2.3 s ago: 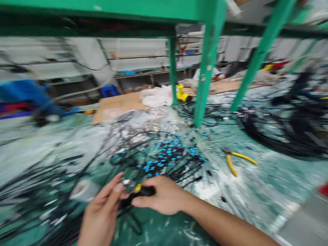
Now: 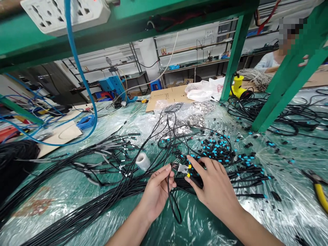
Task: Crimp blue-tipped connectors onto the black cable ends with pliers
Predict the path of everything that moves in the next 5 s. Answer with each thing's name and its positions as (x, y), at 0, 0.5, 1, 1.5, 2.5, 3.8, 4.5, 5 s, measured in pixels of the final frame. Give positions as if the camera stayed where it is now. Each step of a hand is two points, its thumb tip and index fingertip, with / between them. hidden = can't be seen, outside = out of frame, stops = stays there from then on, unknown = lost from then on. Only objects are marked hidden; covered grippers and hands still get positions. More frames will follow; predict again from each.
left hand: (172, 168)/(171, 167) (175, 169)/(175, 163) (175, 170)/(176, 165) (173, 168)/(174, 164) (174, 169)/(175, 163) (175, 170)/(176, 162) (177, 174)/(177, 171) (175, 172)/(177, 170)
right hand: (190, 176)/(188, 157) (188, 178)/(188, 157) (189, 180)/(189, 160) (186, 185)/(182, 171) (188, 183)/(185, 173) (192, 177)/(189, 164) (193, 179)/(189, 161) (193, 176)/(190, 158)

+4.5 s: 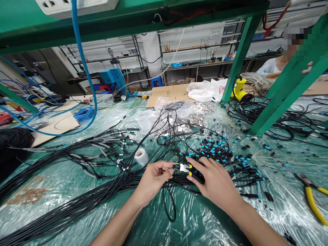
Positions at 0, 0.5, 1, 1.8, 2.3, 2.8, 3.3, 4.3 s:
left hand: (176, 170)/(176, 167) (174, 168)/(176, 166) (174, 170)/(175, 169) (173, 169)/(172, 172) (173, 171)/(174, 170) (172, 169)/(173, 168) (172, 164)/(175, 161) (176, 167)/(179, 165)

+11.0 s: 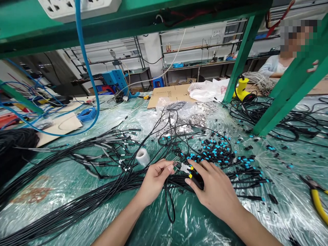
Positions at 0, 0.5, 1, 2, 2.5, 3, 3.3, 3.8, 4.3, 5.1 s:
right hand: (190, 178)/(189, 161) (192, 178)/(189, 161) (193, 178)/(188, 161) (192, 177)/(188, 162) (188, 182)/(184, 171) (189, 178)/(187, 162) (189, 177)/(187, 161) (188, 181)/(185, 167) (187, 183)/(182, 170) (191, 176)/(188, 158)

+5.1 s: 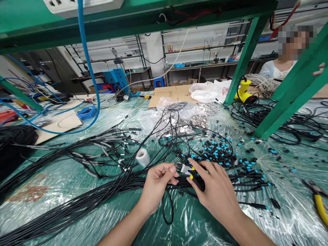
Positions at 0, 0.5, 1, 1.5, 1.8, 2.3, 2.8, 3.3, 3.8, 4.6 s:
black-handled pliers with yellow collars: (192, 173) (192, 173) (190, 177) (190, 178) (192, 184) (194, 174) (190, 177) (190, 178) (203, 169) (199, 176)
short looped black cable: (167, 199) (170, 199) (169, 197) (167, 197) (170, 193) (174, 196) (174, 196) (174, 197) (169, 193) (175, 205)
left hand: (176, 168)/(178, 170) (176, 168)/(180, 168) (174, 167)/(179, 166) (174, 167)/(177, 164) (171, 164)/(172, 160) (176, 169)/(175, 165) (177, 170)/(177, 167) (177, 171)/(177, 167) (171, 166)/(175, 162) (185, 180)/(183, 189)
right hand: (193, 178)/(189, 160) (191, 177)/(189, 158) (186, 182)/(181, 167) (186, 183)/(179, 171) (189, 189)/(185, 194) (190, 179)/(186, 170) (187, 184)/(184, 172) (188, 183)/(184, 172) (195, 175)/(190, 168) (191, 179)/(189, 177)

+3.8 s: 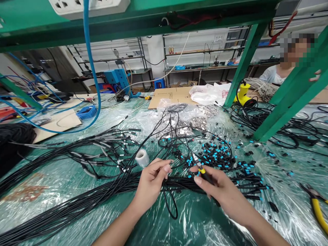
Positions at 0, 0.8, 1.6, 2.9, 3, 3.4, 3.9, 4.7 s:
black-handled pliers with yellow collars: (202, 172) (199, 178) (200, 177) (192, 183) (191, 183) (192, 178) stops
short looped black cable: (168, 195) (174, 207) (177, 206) (172, 197) (172, 198) (172, 198) (173, 197) (171, 201)
left hand: (171, 167)/(175, 164) (184, 182)/(182, 191) (182, 177)/(182, 183) (175, 172)/(178, 169) (175, 172)/(178, 171) (176, 172)/(178, 169) (176, 172)/(178, 168) (175, 172)/(177, 172)
right hand: (194, 177)/(189, 170) (191, 181)/(189, 179) (197, 181)/(193, 174) (187, 190)/(180, 180) (186, 193)/(178, 184) (192, 182)/(186, 167) (191, 184)/(185, 172) (195, 181)/(188, 167)

